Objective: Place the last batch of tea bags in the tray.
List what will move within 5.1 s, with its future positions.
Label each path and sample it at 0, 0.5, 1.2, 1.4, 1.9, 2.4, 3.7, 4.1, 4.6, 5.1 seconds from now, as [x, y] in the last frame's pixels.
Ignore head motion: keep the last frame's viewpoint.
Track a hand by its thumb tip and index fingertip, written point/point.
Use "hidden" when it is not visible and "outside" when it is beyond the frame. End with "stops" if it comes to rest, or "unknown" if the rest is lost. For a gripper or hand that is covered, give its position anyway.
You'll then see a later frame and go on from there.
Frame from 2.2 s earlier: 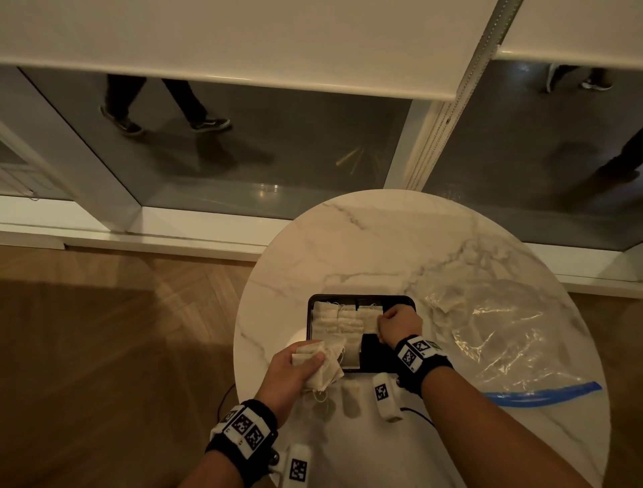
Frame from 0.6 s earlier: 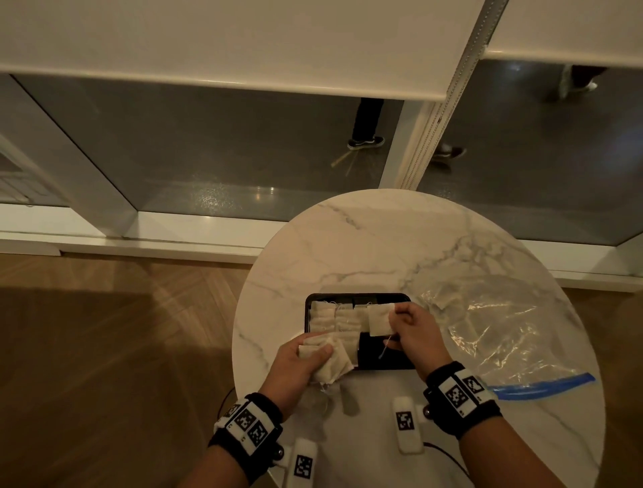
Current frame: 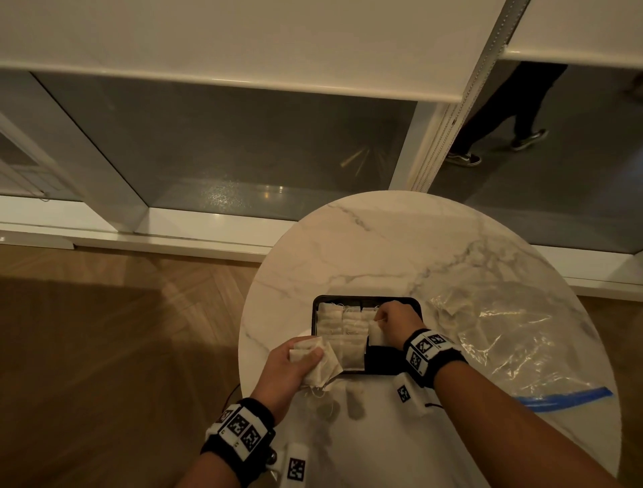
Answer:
bunch of white tea bags: [320, 363] [319, 364] [320, 365] [319, 366] [320, 365] [334, 348] [340, 345] [335, 343] [323, 353] [321, 356]
white tea bag: hidden hidden hidden hidden hidden hidden [363, 335] [378, 333] [390, 340] [383, 342]
left hand: [320, 352]/[318, 341] [318, 353]/[318, 344] [319, 354]/[319, 344] [318, 355]/[318, 345] [319, 354]/[319, 344] [332, 337]/[338, 330] [340, 342]/[340, 327] [337, 340]/[338, 327] [323, 348]/[324, 336] [322, 354]/[321, 343]
right hand: [382, 321]/[376, 324] [382, 317]/[376, 312] [386, 331]/[389, 329] [384, 329]/[389, 331] [379, 323]/[386, 325] [355, 342]/[351, 345] [371, 337]/[372, 340] [388, 332]/[385, 324] [403, 337]/[391, 327] [387, 330]/[377, 331]

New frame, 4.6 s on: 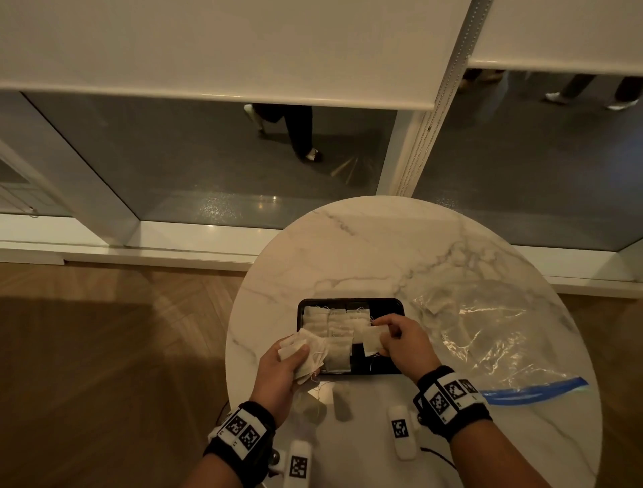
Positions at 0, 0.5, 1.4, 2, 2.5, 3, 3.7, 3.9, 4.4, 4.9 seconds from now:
bunch of white tea bags: [306, 354] [305, 358] [304, 359] [304, 360] [306, 358] [315, 357] [331, 350] [327, 347] [319, 346] [293, 336]
white tea bag: [373, 340] [368, 343] [362, 341] [361, 338] [359, 335] [360, 339] hidden hidden hidden hidden
white tea bag: hidden hidden hidden hidden hidden hidden hidden [351, 362] [356, 358] [382, 333]
left hand: [306, 349]/[307, 337] [306, 355]/[305, 345] [305, 356]/[303, 345] [305, 357]/[304, 345] [307, 356]/[305, 345] [316, 351]/[318, 340] [331, 342]/[336, 329] [327, 341]/[331, 329] [320, 343]/[322, 331] [289, 333]/[291, 323]
right hand: [386, 337]/[374, 327] [371, 330]/[362, 332] [368, 345]/[374, 342] [361, 340]/[372, 331] [356, 335]/[366, 326] [355, 337]/[359, 335] [348, 362]/[352, 355] [356, 360]/[354, 354] [358, 362]/[357, 348] [385, 342]/[382, 336]

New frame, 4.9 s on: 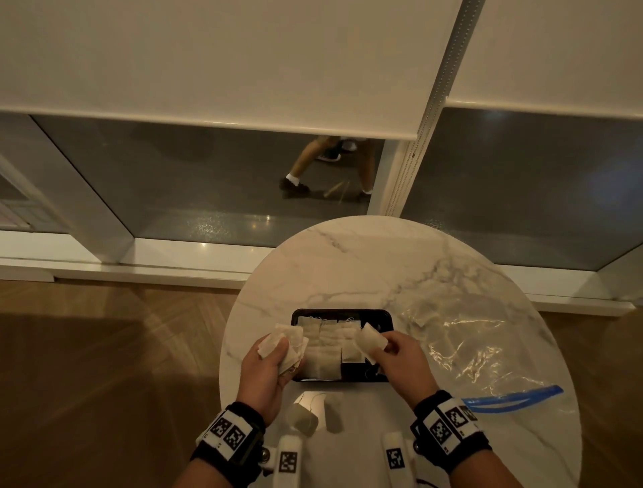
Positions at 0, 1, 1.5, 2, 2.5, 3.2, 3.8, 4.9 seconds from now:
bunch of white tea bags: [286, 346] [297, 358] [297, 359] [297, 357] [296, 358] [300, 357] [306, 357] [322, 347]
white tea bag: [371, 342] [352, 360] [351, 355] [350, 354] [350, 349] [351, 351] [349, 355] hidden
left hand: [283, 342]/[285, 333] [297, 355]/[298, 347] [297, 355]/[297, 348] [296, 354]/[296, 346] [297, 353]/[296, 346] [300, 351]/[300, 344] [306, 350]/[307, 344] [327, 342]/[328, 335]
right hand: [373, 351]/[371, 345] [364, 355]/[363, 348] [346, 360]/[356, 338] [347, 357]/[357, 345] [346, 350]/[353, 339] [355, 355]/[355, 333] [360, 344]/[362, 325] [353, 337]/[352, 338]

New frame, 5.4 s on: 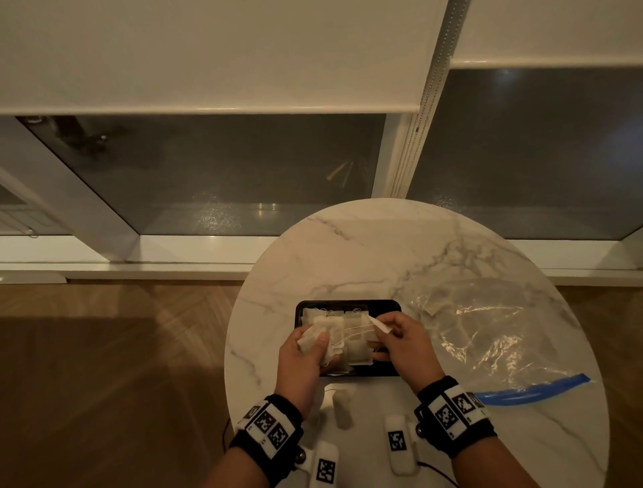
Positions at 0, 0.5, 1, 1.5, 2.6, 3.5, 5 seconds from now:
bunch of white tea bags: [321, 338] [296, 352] [301, 357] [301, 356] [302, 354] [319, 359] [291, 359]
white tea bag: [379, 325] [375, 338] [360, 356] [360, 356] [360, 351] hidden hidden
white tea bag: hidden hidden hidden hidden hidden [334, 344] [359, 356]
left hand: [325, 336]/[325, 329] [296, 350]/[296, 344] [301, 354]/[302, 349] [301, 354]/[301, 348] [301, 355]/[301, 348] [322, 349]/[325, 342] [288, 351]/[290, 344]
right hand: [377, 328]/[372, 327] [384, 339]/[377, 334] [373, 356]/[366, 348] [376, 355]/[369, 345] [359, 362]/[365, 333] [342, 338]/[340, 339] [375, 354]/[374, 350]

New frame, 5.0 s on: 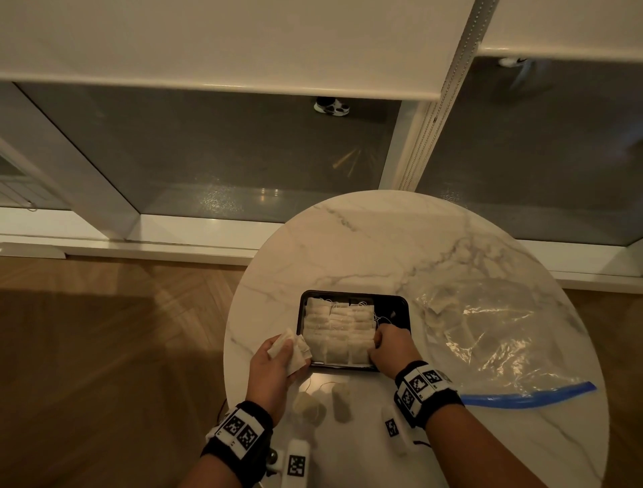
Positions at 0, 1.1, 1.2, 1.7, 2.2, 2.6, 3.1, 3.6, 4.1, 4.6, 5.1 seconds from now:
bunch of white tea bags: [292, 350] [307, 347] [298, 348] [312, 367] [314, 368] [314, 362] [324, 348] [321, 352] hidden hidden hidden
white tea bag: hidden [383, 324] [394, 316] [387, 320] [384, 316] [384, 314] [386, 312] [386, 312] [386, 312] [386, 312] hidden
white tea bag: hidden hidden hidden hidden hidden hidden hidden [343, 344] [366, 324] [345, 329] [362, 321]
white tea bag: hidden hidden hidden hidden hidden hidden hidden hidden [294, 342] [324, 351] [315, 346]
left hand: [290, 342]/[292, 334] [304, 337]/[310, 332] [295, 339]/[302, 334] [309, 357]/[320, 361] [312, 357]/[323, 357] [311, 353]/[322, 352] [328, 342]/[327, 333] [328, 341]/[327, 338] [294, 336]/[292, 324] [338, 337]/[342, 344] [316, 338]/[320, 333]
right hand: [378, 349]/[377, 345] [391, 324]/[393, 325] [402, 315]/[404, 318] [402, 314]/[390, 312] [396, 304]/[389, 307] [398, 301]/[390, 298] [339, 341]/[336, 339] [344, 342]/[340, 337] [373, 323]/[371, 320] [353, 327]/[347, 328] [371, 323]/[370, 317]

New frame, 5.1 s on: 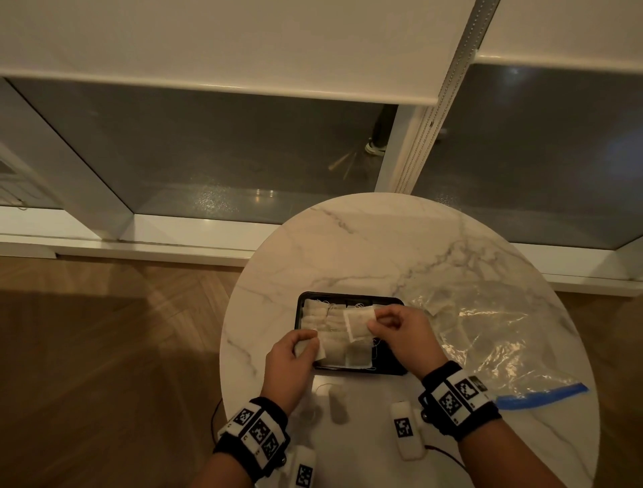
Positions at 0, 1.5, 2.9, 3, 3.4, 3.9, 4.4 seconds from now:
white tea bag: [360, 323] [377, 317] [378, 312] [378, 312] hidden hidden hidden
white tea bag: [312, 348] [305, 356] [383, 325] [381, 325] [376, 327] [373, 327] [370, 327]
left hand: [314, 340]/[318, 335] [309, 364]/[315, 345] [314, 370]/[318, 370] [311, 368]/[316, 367] stops
right hand: [369, 325]/[368, 319] [392, 304]/[383, 304] [392, 325]/[391, 324] [391, 325]/[388, 322] [390, 328]/[385, 329] [393, 322]/[384, 324] [381, 325]/[379, 330]

